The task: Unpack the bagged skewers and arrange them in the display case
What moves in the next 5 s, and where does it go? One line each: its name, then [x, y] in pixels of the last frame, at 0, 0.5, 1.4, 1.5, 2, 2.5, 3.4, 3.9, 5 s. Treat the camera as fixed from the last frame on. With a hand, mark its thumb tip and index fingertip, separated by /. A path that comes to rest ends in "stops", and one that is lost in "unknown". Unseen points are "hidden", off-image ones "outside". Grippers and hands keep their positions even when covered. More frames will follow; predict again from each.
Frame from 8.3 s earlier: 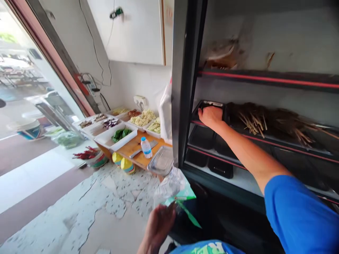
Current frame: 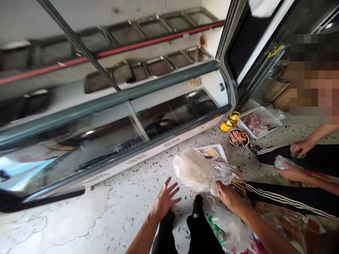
bunch of white food skewers: [197, 173] [146, 194] [31, 146] [37, 137] [59, 98] [67, 91] [53, 86] [45, 84] [28, 76]
translucent white plastic bag: [193, 170] [139, 195] [25, 143] [30, 134] [43, 91] [53, 83] [35, 78] [28, 76] [20, 71]
left hand: [165, 185]/[171, 180] [120, 192]/[136, 178] [21, 129]/[51, 127] [30, 119]/[54, 121] [51, 101]/[46, 101] [29, 92]/[30, 101] [1, 74]/[24, 89] [7, 82]/[23, 89] [8, 83]/[24, 92]
right hand: [214, 194]/[213, 189] [182, 210]/[182, 199] [16, 176]/[15, 185] [28, 157]/[30, 165] [62, 118]/[61, 119] [73, 102]/[67, 103] [62, 102]/[54, 104] [54, 99]/[45, 100] [25, 92]/[38, 100]

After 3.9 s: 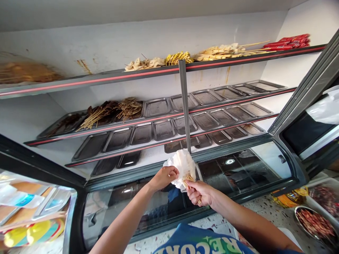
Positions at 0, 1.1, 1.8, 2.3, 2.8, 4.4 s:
bunch of white food skewers: [185, 171] [184, 169] [185, 172] [185, 172] [187, 172] [179, 179]
translucent white plastic bag: [181, 168] [181, 166] [181, 168] [181, 167] [183, 169] [172, 176]
left hand: [179, 176]/[179, 177] [176, 175]/[178, 179] [179, 176]/[182, 173] [177, 174]/[179, 172] [177, 180]/[178, 181] [176, 188]/[174, 185]
right hand: [185, 181]/[189, 187] [182, 180]/[189, 189] [188, 185]/[191, 191] [187, 184]/[192, 192] [191, 183]/[196, 191] [184, 187]/[189, 195]

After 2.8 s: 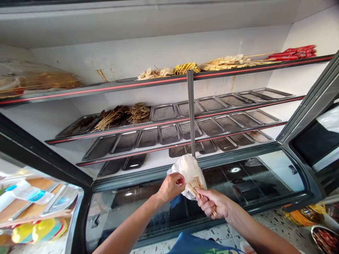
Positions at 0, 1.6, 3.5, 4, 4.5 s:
bunch of white food skewers: [191, 177] [183, 183] [192, 178] [191, 172] [191, 171]
translucent white plastic bag: [188, 174] [177, 180] [186, 176] [187, 166] [187, 166]
left hand: [182, 184]/[183, 186] [181, 192]/[178, 190] unknown
right hand: [195, 188]/[200, 197] [189, 192]/[193, 201] [195, 186]/[198, 191] [194, 183]/[198, 192] [193, 182]/[197, 191]

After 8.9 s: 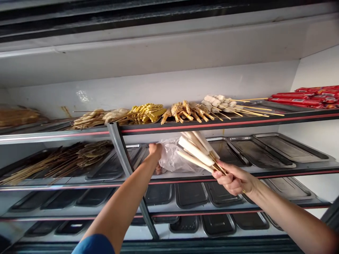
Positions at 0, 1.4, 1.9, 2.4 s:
bunch of white food skewers: [199, 152] [191, 157] [190, 158] [187, 156]
translucent white plastic bag: [174, 157] [175, 170] stops
left hand: [161, 146]/[158, 142] [172, 165]/[172, 160] stops
right hand: [218, 160]/[222, 174] [195, 159]/[202, 164] [194, 169]/[197, 167] [199, 173]/[198, 170]

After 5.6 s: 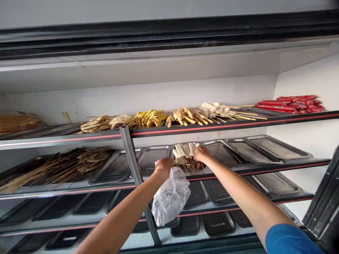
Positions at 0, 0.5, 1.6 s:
translucent white plastic bag: [171, 196] [170, 190] [173, 218]
left hand: [169, 166]/[170, 166] [177, 161]/[178, 158] [172, 175]/[173, 175]
right hand: [194, 158]/[195, 151] [185, 156]/[189, 162] [187, 162]/[191, 163]

